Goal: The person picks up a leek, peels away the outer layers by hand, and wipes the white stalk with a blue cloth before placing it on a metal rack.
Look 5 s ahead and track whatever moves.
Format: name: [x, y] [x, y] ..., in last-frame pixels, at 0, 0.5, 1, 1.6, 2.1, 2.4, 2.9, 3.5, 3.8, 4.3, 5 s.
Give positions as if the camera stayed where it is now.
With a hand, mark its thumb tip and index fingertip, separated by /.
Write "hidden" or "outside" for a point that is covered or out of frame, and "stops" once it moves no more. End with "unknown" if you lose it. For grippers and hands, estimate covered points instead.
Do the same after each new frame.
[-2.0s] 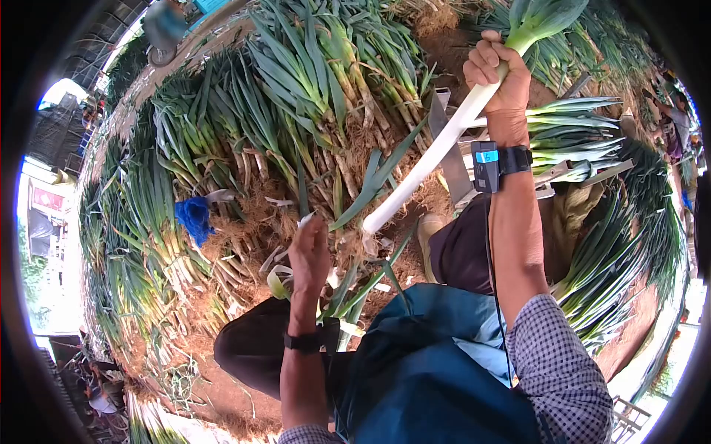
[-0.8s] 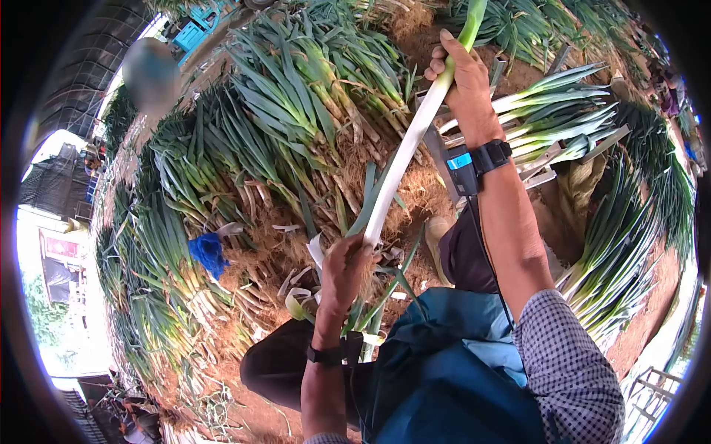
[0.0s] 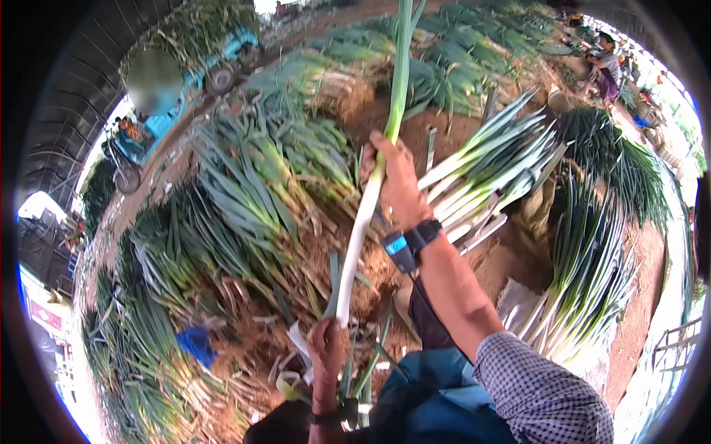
peeled white leek: [372, 191] [384, 191] [374, 185] [306, 212] [219, 283] [224, 286] [238, 274] [452, 135] [452, 138] [458, 146] [460, 163]
left hand: [335, 327]/[333, 321] [294, 349]/[288, 341] [367, 331]/[356, 336] [322, 384]/[310, 384] [328, 404]/[320, 408] [323, 409]/[315, 412] [333, 400]/[326, 392] [360, 256]/[351, 242] [387, 209]/[380, 207] [280, 323]/[282, 319] [306, 334]/[298, 327]
right hand: [377, 135]/[374, 139] [386, 147]/[375, 142] [382, 147]/[366, 137] [316, 177]/[297, 173] [197, 249]/[194, 246] [213, 219]/[201, 233] [186, 247]/[193, 242] [478, 103]/[473, 108] [463, 115]/[465, 123] [466, 143]/[468, 136] [385, 128]/[386, 124]

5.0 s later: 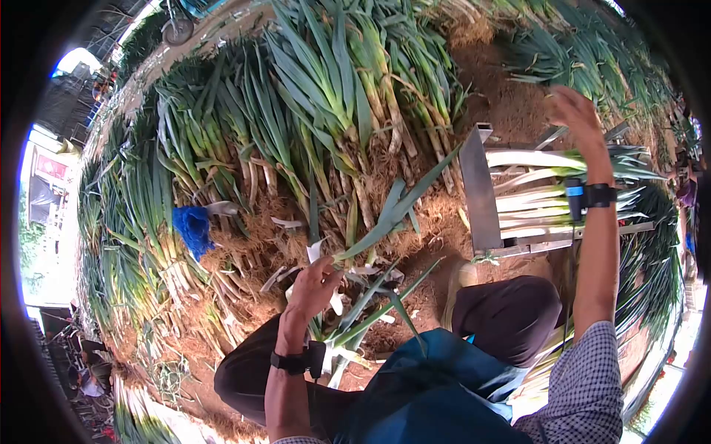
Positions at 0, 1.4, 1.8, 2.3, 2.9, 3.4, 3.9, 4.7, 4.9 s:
leek with split stalk: [342, 158] [342, 158] [336, 178] [309, 167] [313, 188] [293, 203] [307, 211] [300, 206] [332, 198]
left hand: [339, 273]/[330, 259] [326, 263]/[320, 255] [371, 270]/[361, 269] [357, 308]/[359, 297] [342, 310]/[361, 308] [302, 295]/[312, 296] [335, 318]/[325, 304] [328, 344]/[307, 331] [358, 348]/[335, 329]
right hand: [554, 96]/[551, 91] [336, 259]/[335, 243] [322, 202]/[323, 213] [282, 175]/[278, 178] [298, 189]/[301, 188] [343, 293]/[345, 283] [302, 228]/[310, 239] [284, 268]/[290, 250] [301, 205]/[310, 192]

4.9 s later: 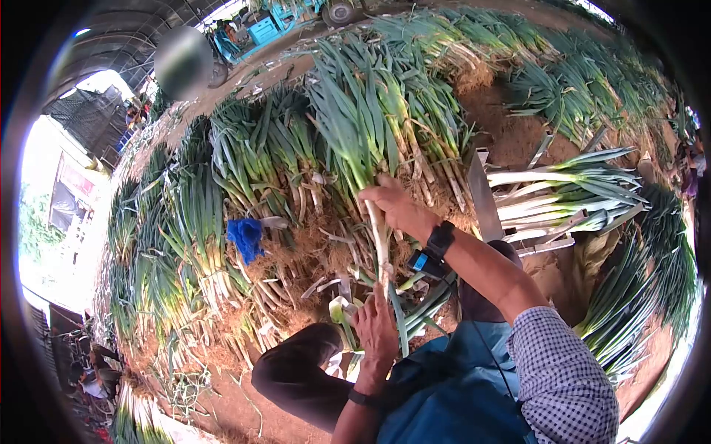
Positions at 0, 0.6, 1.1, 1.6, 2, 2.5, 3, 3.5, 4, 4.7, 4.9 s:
leek with split stalk: [372, 205] [397, 184] [427, 159] [407, 171] [412, 169] [425, 182] [422, 186] [419, 184] [420, 183] [424, 177] [427, 176]
left hand: [395, 308]/[378, 286] [407, 247]/[411, 256] [373, 319]/[370, 317] [405, 210]/[396, 206] [392, 210]/[391, 215] [428, 233]/[421, 237] [407, 219]/[425, 229] [398, 265]/[400, 257] [415, 236]/[410, 229] [403, 227]/[402, 225] [407, 230]/[392, 218]
right hand: [357, 194]/[362, 189] [395, 153]/[387, 160] [438, 116]/[426, 123] [417, 143]/[409, 148] [433, 137]/[416, 136] [439, 152]/[433, 149] [439, 164]/[432, 155] [435, 167]/[439, 156] [441, 162]/[436, 158] [443, 156]/[441, 152] [448, 159]/[446, 150]

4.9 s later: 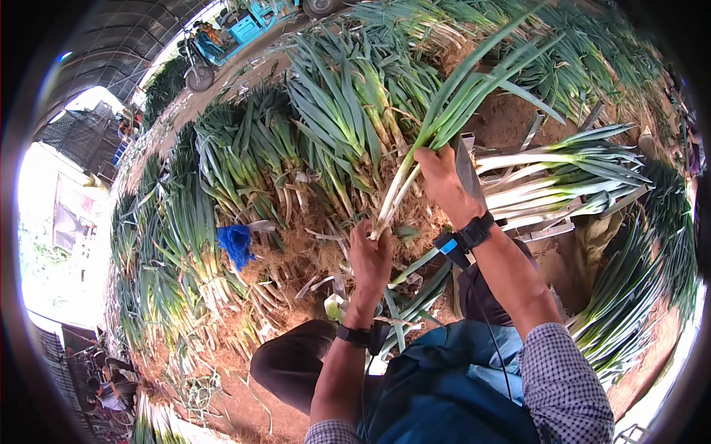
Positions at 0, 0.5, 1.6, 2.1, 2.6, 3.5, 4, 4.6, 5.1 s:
leek with split stalk: [408, 169] [406, 174] [408, 164] [396, 162] [371, 215] [374, 233] [376, 234] [397, 181] [409, 168]
left hand: [382, 232]/[367, 220] [382, 232]/[379, 227] [357, 241]/[349, 228] [383, 244]/[380, 248] [365, 271]/[370, 275] [367, 279]/[378, 288] [372, 293]/[380, 288] [358, 314]/[361, 320] [389, 227]/[378, 210]
right hand: [420, 153]/[418, 143] [413, 157]/[413, 146] [418, 140]/[412, 132] [391, 160]/[386, 161] [374, 241]/[372, 245] [381, 278]/[380, 279] [393, 261]/[392, 274] [390, 128]/[380, 132] [410, 130]/[394, 138]

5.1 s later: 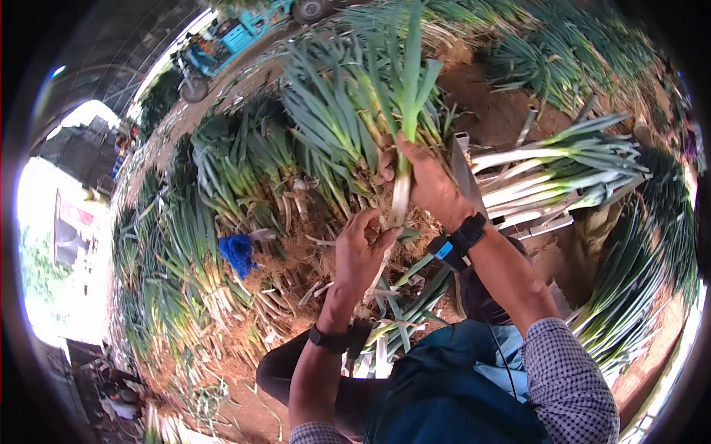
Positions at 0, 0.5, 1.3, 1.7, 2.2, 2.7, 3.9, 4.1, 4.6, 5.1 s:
leek with split stalk: [403, 172] [427, 159] [448, 158] [427, 169] [425, 165] [436, 162] [433, 168] [427, 172] [458, 161] [452, 161]
left hand: [387, 231]/[375, 214] [412, 206]/[404, 194] [365, 274]/[358, 261] [410, 222]/[404, 213] [403, 204]/[398, 200] [368, 240]/[366, 236] [364, 309]/[364, 311] [361, 297]/[336, 269] [409, 290]/[419, 292] [380, 314]/[393, 333]
right hand: [402, 134]/[387, 143] [432, 122]/[416, 128] [456, 108]/[434, 111] [424, 129]/[404, 131] [423, 126]/[410, 126] [441, 115]/[426, 118] [429, 121]/[420, 125] [427, 127]/[414, 128] [457, 112]/[456, 119] [454, 110]/[457, 121]

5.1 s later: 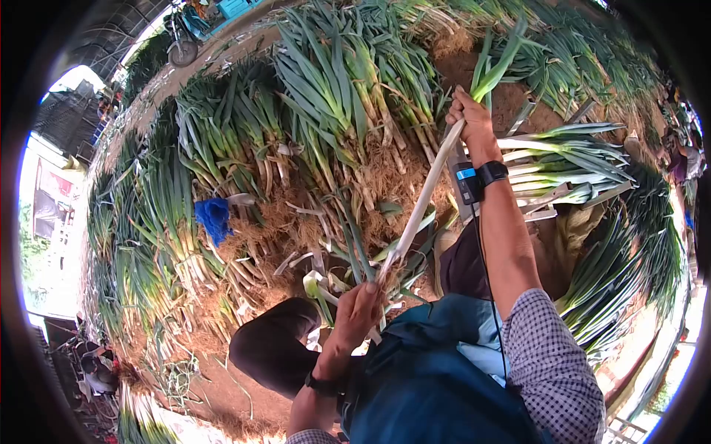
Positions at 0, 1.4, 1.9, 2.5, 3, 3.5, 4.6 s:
leek with split stalk: [454, 133] [408, 126] [387, 140] [396, 132] [414, 137] [399, 144] [379, 149]
blue cloth: [212, 218] [224, 166] [345, 185] [384, 196] [365, 255] [379, 227] [360, 233]
left hand: [368, 283]/[379, 306] [225, 175]/[223, 168] [321, 162]/[330, 162] [390, 160]/[385, 150] [339, 236]/[336, 231] [398, 160]/[392, 163] [371, 149]/[360, 152]
right hand: [457, 87]/[459, 97] [419, 85]/[416, 89] [403, 89]/[387, 103] [423, 84]/[395, 102] [454, 74]/[425, 89] [439, 79]/[394, 87] [381, 131]/[384, 119]

